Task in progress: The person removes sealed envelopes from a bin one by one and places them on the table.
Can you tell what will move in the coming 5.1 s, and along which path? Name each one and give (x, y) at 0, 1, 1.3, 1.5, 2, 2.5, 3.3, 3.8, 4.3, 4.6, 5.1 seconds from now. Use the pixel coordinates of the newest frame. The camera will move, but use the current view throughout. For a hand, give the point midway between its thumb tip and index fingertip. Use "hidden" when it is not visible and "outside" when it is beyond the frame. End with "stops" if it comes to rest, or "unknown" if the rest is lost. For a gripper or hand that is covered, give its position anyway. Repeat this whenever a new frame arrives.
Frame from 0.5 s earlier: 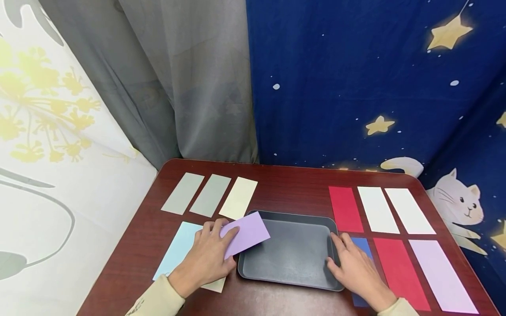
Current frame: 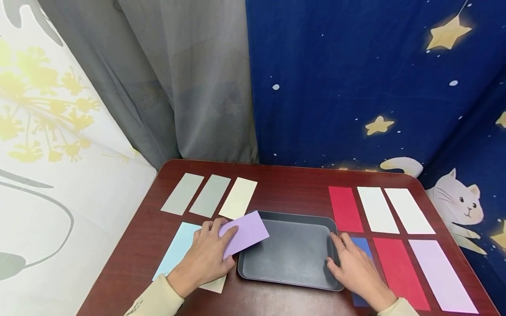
light purple envelope: (243, 234) (240, 235) (239, 235) (237, 235) (234, 234) (234, 235) (231, 235) (229, 235) (226, 235) (224, 234) (220, 234)
left hand: (228, 242) (226, 242) (225, 243) (223, 243) (220, 243) (219, 243) (216, 243) (215, 245) (213, 245) (211, 244) (207, 244)

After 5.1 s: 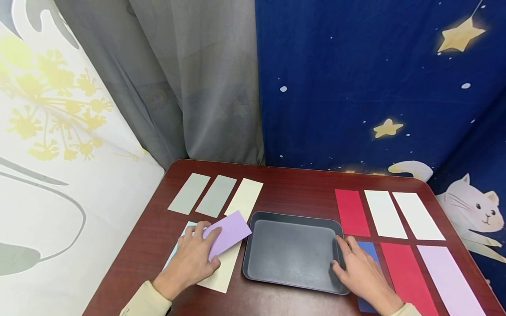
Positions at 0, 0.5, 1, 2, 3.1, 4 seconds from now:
light purple envelope: (225, 234) (222, 234) (219, 234) (212, 234) (196, 232) (180, 232)
left hand: (213, 244) (209, 243) (207, 243) (200, 243) (186, 241) (173, 239)

